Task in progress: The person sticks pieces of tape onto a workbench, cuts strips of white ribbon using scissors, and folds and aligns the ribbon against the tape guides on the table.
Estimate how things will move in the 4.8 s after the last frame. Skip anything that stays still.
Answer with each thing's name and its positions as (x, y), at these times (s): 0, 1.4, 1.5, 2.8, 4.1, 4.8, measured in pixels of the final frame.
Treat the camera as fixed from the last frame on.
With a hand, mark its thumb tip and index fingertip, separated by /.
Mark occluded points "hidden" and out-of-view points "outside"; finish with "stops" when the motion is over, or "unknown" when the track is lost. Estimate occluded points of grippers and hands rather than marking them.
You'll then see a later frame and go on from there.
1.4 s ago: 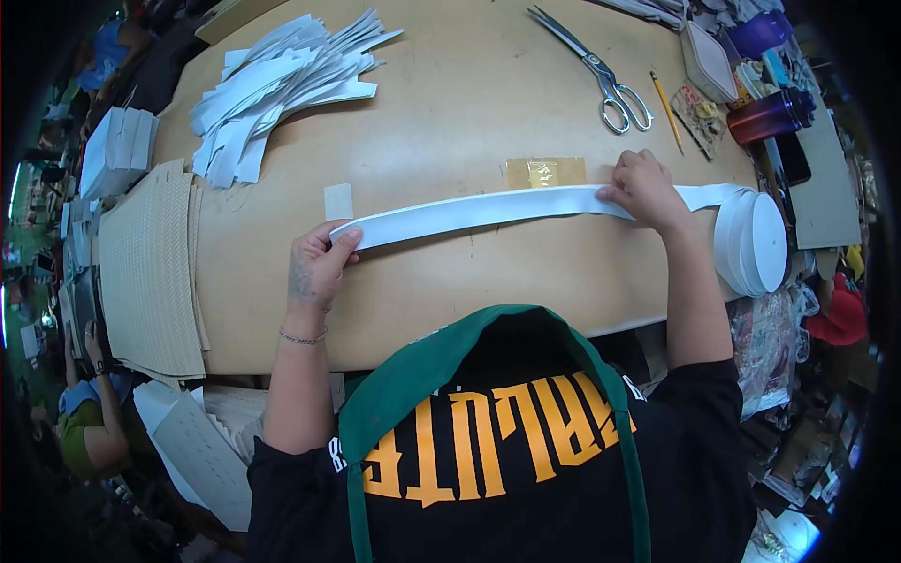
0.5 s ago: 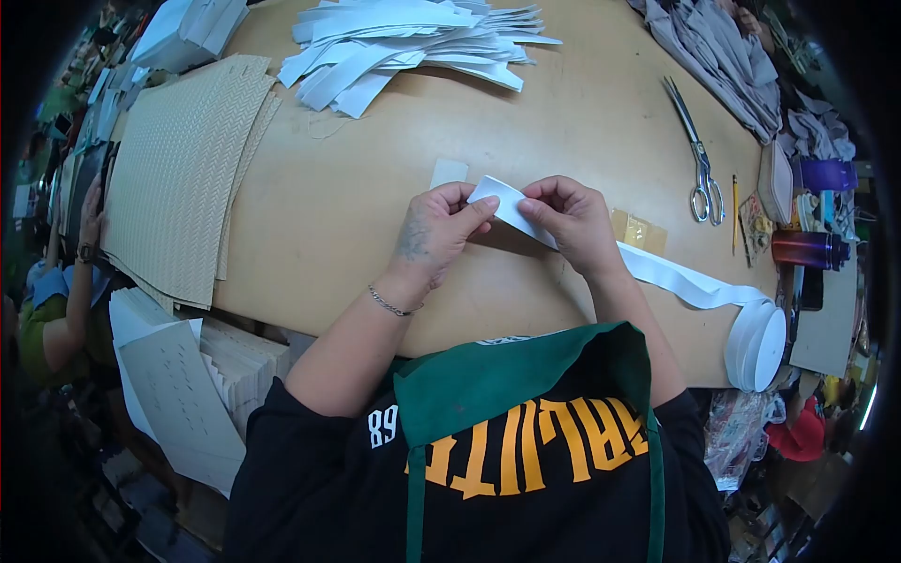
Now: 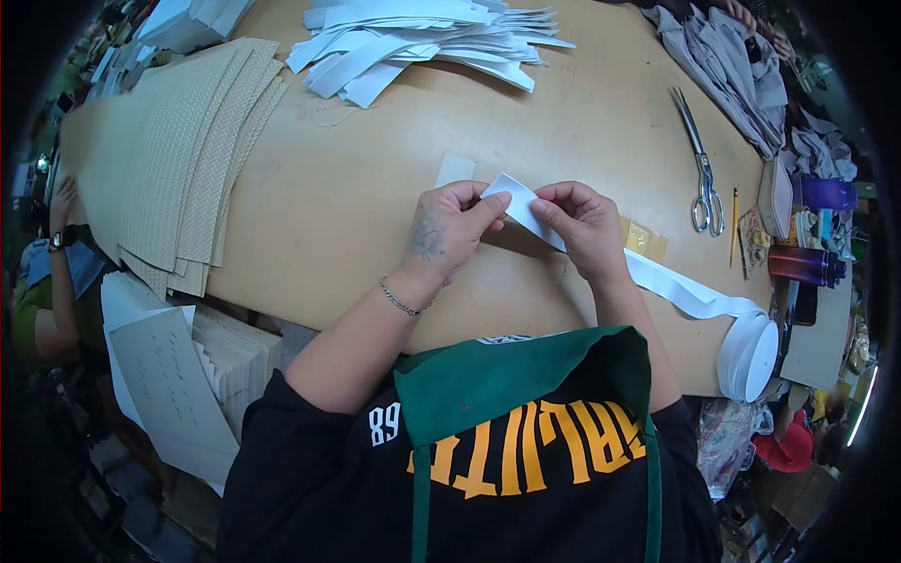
long white ribbon: (641, 269) (634, 254) (633, 253) (607, 239) (607, 236) (617, 235)
left hand: (507, 198)/(508, 201) (464, 204)/(470, 193) (464, 203)/(472, 193) (463, 201)/(463, 194) (466, 207)/(472, 194) (479, 207)/(490, 196)
right hand: (535, 201)/(533, 199) (516, 188)/(506, 181) (518, 186)/(507, 181) (494, 205)/(495, 181) (493, 201)/(493, 182) (638, 243)/(650, 242)

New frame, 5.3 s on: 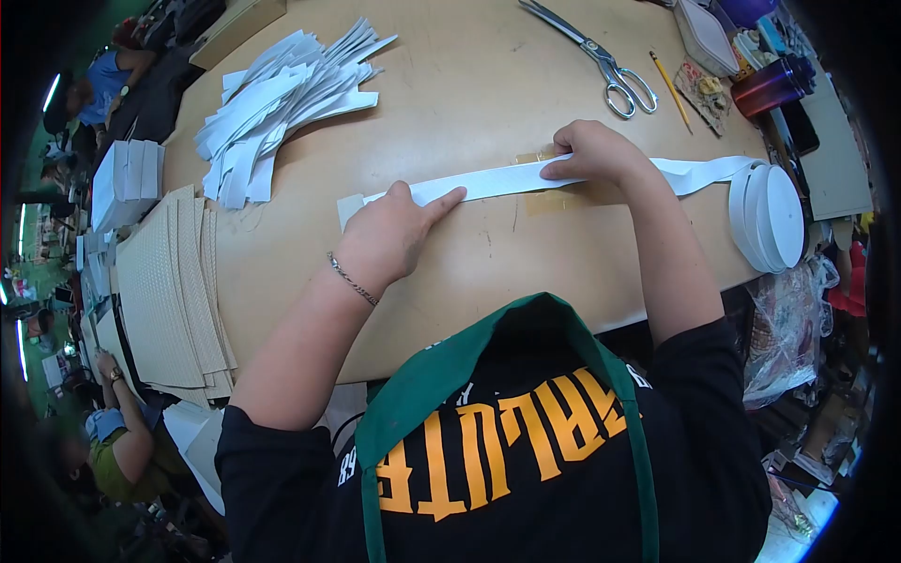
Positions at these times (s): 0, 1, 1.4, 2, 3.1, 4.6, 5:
silver scissors: (601, 56) (595, 51) (680, 140) (581, 303) (567, 270) (565, 266) (671, 152)
long white ribbon: (521, 177) (576, 156) (550, 154) (570, 169) (552, 139) (543, 141) (609, 145)
right hand: (550, 177)/(569, 163) (623, 89)/(631, 92) (666, 191)/(670, 204) (580, 355)/(581, 377) (561, 314)/(558, 343) (558, 307)/(564, 341) (670, 210)/(678, 216)

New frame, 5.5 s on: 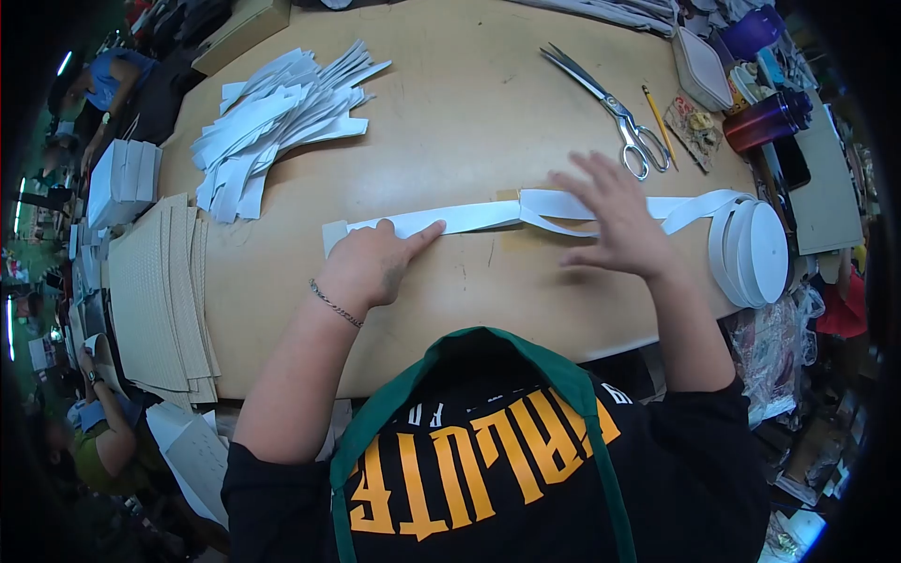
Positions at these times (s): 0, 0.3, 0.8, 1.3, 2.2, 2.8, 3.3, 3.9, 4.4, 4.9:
long white ribbon: (570, 205) (643, 182) (631, 180) (631, 180) (613, 141) (665, 195) (700, 217) (650, 233) (601, 244) (581, 250)
cut white ribbon strip: (436, 220) (435, 221) (433, 220) (429, 221) (262, 79) hidden hidden hidden hidden hidden
left hand: (376, 271)/(435, 225) (376, 271)/(435, 226) (378, 273)/(437, 226) (387, 275)/(436, 230) (239, 98)/(236, 80) (499, 170)/(514, 133) (595, 217)/(605, 182) (536, 259)/(517, 254) (449, 292)/(433, 295) (418, 306)/(405, 305)
right hand: (571, 244)/(562, 175) (549, 183)/(560, 149) (498, 257)/(500, 222) (492, 228)/(494, 207) (590, 151)/(618, 129) (592, 148)/(600, 139) (611, 213)/(621, 196) (735, 279)/(755, 245) (746, 307)/(769, 270) (736, 276)/(763, 243)

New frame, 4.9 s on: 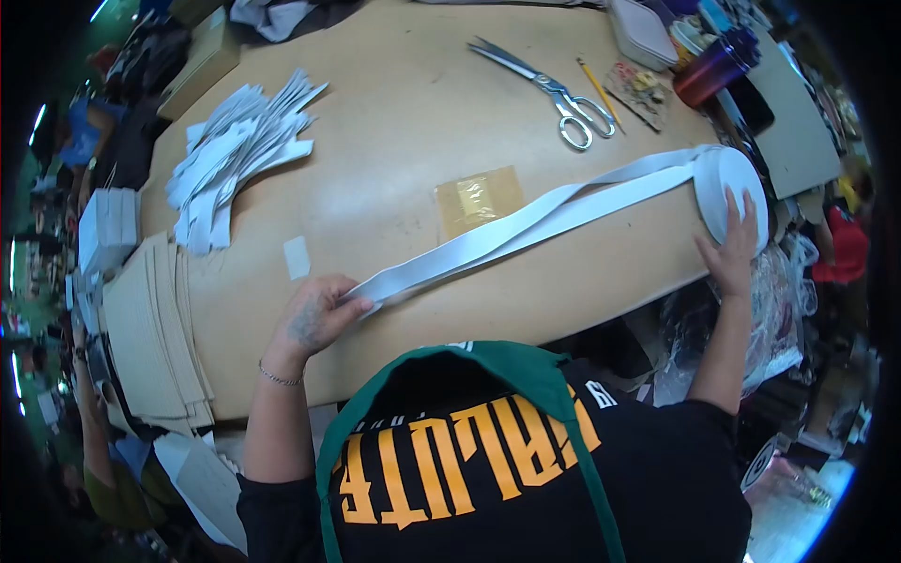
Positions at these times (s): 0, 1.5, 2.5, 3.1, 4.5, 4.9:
long white ribbon: (521, 227) (466, 235) (463, 239) (446, 223) (420, 224) (416, 226)
left hand: (370, 304)/(360, 305) (323, 235)/(311, 208) (315, 235)/(324, 227) (293, 239)/(298, 236) (304, 245)/(307, 237) (292, 251)/(286, 240)
right hand: (707, 230)/(727, 188) (339, 222)/(345, 220) (338, 239)/(345, 237) (500, 206)/(518, 201) (340, 262)/(331, 248) (338, 261)/(329, 252)

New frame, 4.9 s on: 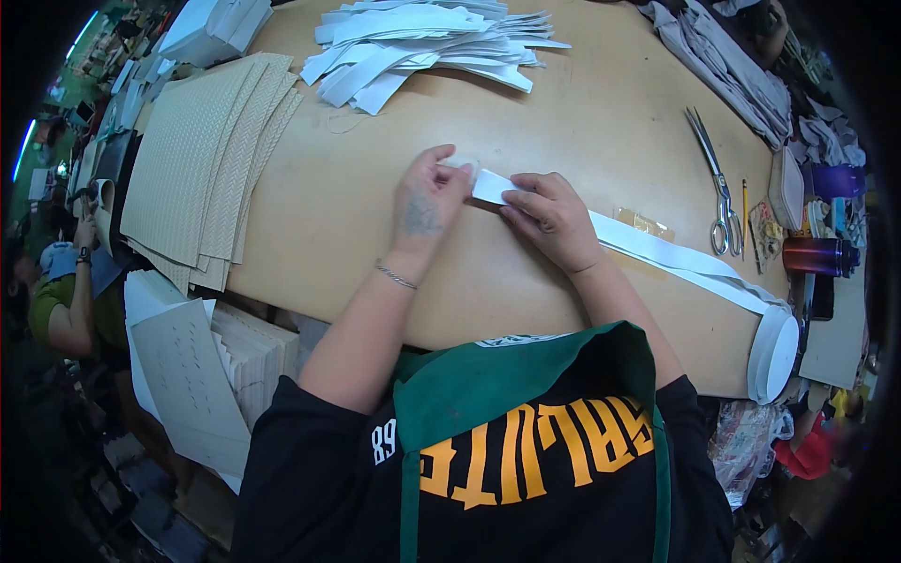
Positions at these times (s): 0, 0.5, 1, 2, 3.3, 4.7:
long white ribbon: (624, 239) (621, 233) (619, 225) (620, 219) (618, 223) (605, 218)
left hand: (464, 169)/(456, 153) (461, 203)/(459, 193) (475, 188)/(463, 172) (491, 173)/(479, 180) (481, 178)/(469, 181) (466, 194)/(465, 188)
right hand: (510, 211)/(511, 199) (508, 207)/(508, 195) (511, 211)/(513, 198) (504, 200)/(508, 181) (497, 202)/(496, 188) (497, 202)/(486, 183)

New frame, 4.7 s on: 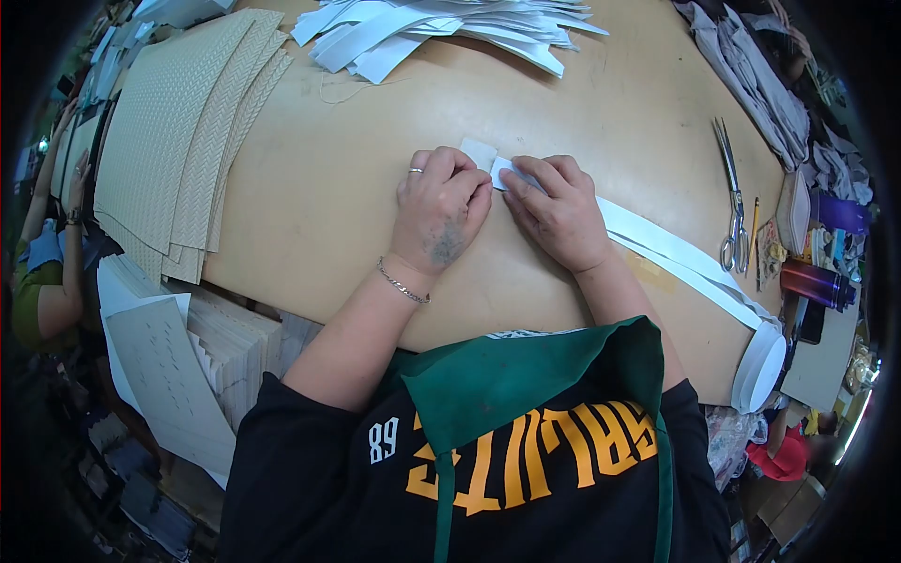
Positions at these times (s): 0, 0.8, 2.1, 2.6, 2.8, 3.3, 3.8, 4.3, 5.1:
left hand: (481, 187)/(481, 181) (477, 190)/(476, 185) (475, 196)/(478, 172) (490, 165)/(488, 156) (498, 167)/(484, 160) (482, 165)/(478, 152) (483, 190)/(479, 182) (483, 189)/(476, 184) (476, 193)/(486, 177)
right hand: (514, 199)/(506, 177) (514, 198)/(509, 179) (515, 199)/(514, 184) (514, 214)/(514, 201) (518, 218)/(517, 205) (510, 203)/(512, 184) (509, 198)/(507, 174) (508, 198)/(501, 169) (505, 201)/(499, 170)

